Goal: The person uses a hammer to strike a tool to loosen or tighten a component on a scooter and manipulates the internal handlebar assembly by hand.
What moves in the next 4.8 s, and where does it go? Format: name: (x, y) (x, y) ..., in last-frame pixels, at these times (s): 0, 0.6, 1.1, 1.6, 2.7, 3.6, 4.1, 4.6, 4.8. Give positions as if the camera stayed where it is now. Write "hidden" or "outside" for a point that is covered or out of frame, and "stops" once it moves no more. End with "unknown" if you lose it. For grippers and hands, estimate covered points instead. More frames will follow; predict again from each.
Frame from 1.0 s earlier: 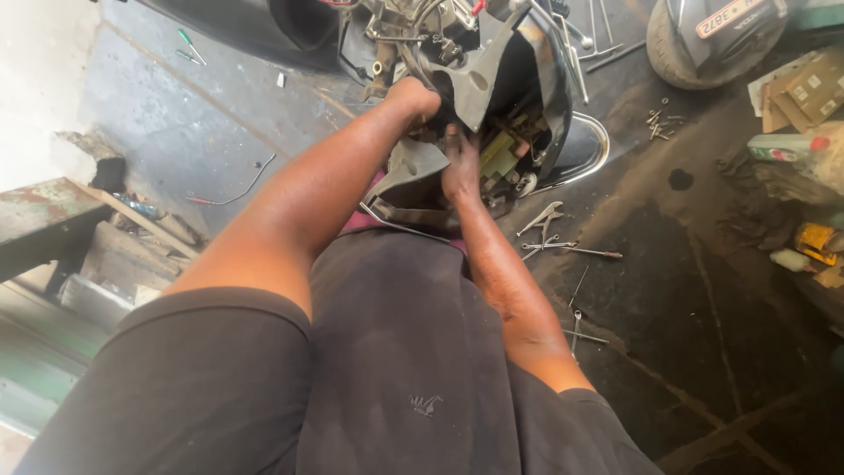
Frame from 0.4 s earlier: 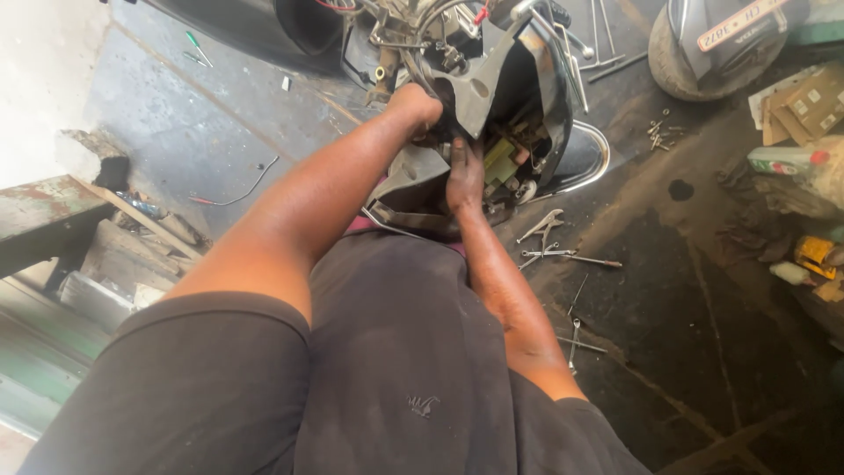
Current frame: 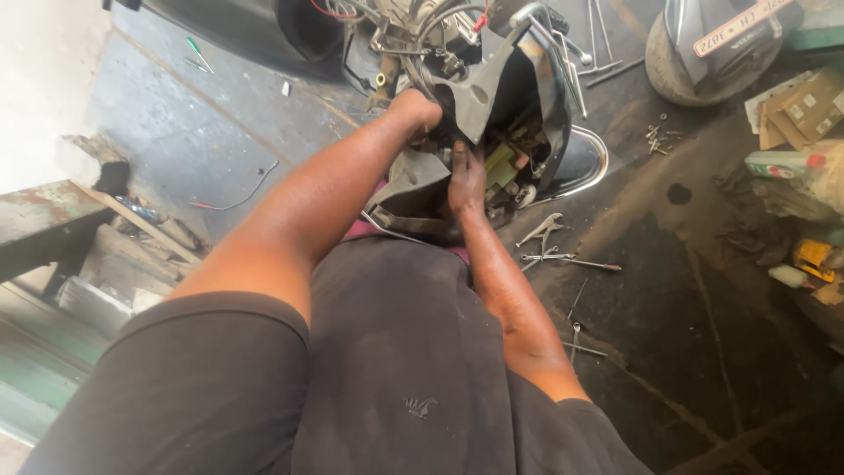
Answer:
scooter handlebar assembly with grey cover: (452, 92) (447, 84) (451, 89) (449, 93) (453, 87) (447, 84) (445, 83) (447, 84) (442, 76)

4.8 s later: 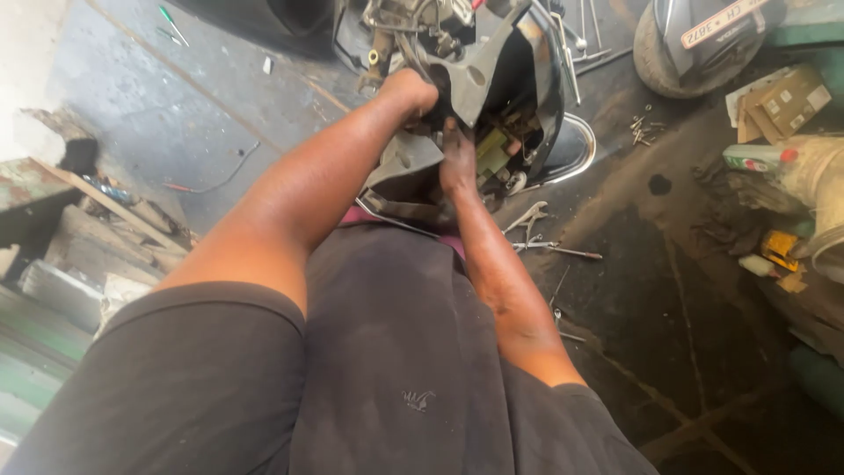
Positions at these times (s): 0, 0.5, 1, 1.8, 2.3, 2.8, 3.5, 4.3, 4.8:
scooter handlebar assembly with grey cover: (446, 73) (448, 80) (453, 88) (456, 85) (455, 75) (451, 79) (453, 81) (449, 81) (446, 77)

